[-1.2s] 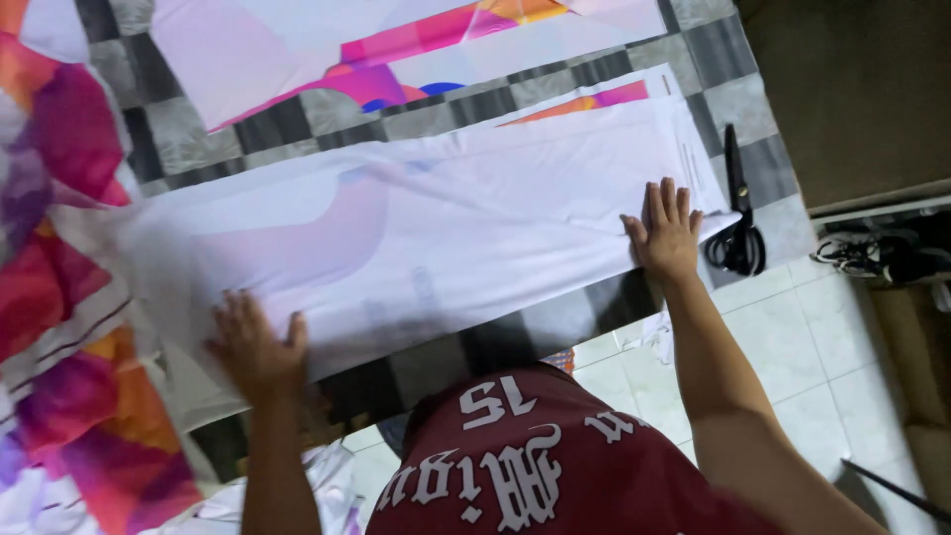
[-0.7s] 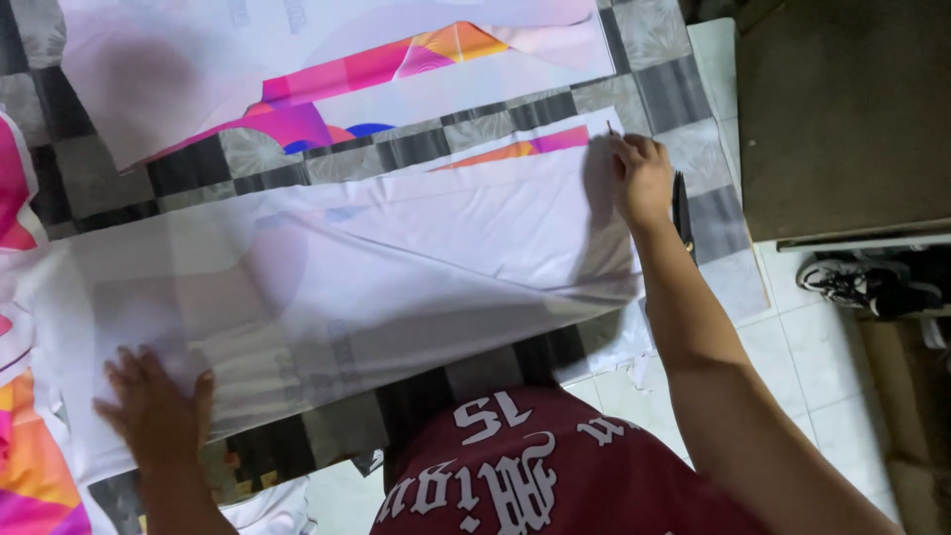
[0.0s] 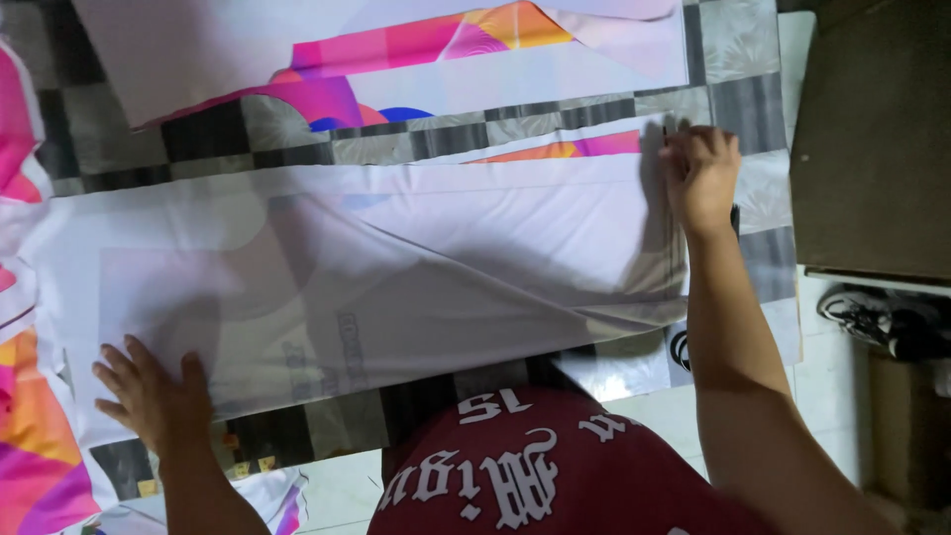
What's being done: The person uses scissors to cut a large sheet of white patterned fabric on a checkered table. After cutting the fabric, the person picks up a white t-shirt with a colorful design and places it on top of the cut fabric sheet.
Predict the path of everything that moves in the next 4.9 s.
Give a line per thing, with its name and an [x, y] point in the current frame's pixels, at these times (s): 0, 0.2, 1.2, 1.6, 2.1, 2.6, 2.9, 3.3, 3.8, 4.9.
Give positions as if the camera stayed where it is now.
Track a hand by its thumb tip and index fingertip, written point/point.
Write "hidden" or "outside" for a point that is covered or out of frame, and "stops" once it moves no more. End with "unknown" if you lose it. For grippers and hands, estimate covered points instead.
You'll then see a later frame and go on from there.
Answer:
right hand: [663, 148]/[673, 137] [656, 164]/[667, 152] [654, 165]/[663, 165] [670, 147]/[673, 150] [668, 145]/[664, 127] [690, 150]/[689, 136] [677, 153]/[681, 142] [675, 155]/[689, 152] [674, 152]/[679, 144] [691, 108]/[691, 98]

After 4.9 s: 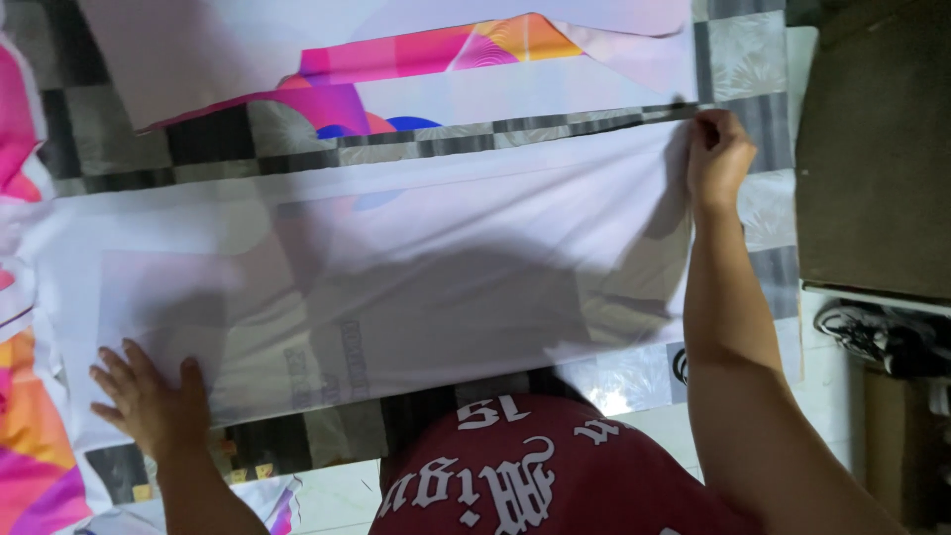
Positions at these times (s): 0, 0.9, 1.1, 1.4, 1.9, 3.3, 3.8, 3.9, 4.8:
left hand: [189, 366]/[123, 344] [169, 290]/[118, 258] [238, 206]/[239, 181] [253, 183]/[253, 180] [245, 181]/[246, 180] [24, 308]/[15, 298] [52, 269]/[51, 264] [45, 272]/[42, 266] [42, 365]/[54, 358]
right hand: [698, 125]/[698, 114] [692, 121]/[692, 106] [701, 124]/[696, 105] [696, 119]/[697, 105] [693, 116]/[695, 100] [642, 308]/[644, 301] [640, 307]/[647, 305] [640, 310]/[644, 306] [671, 312]/[672, 310]

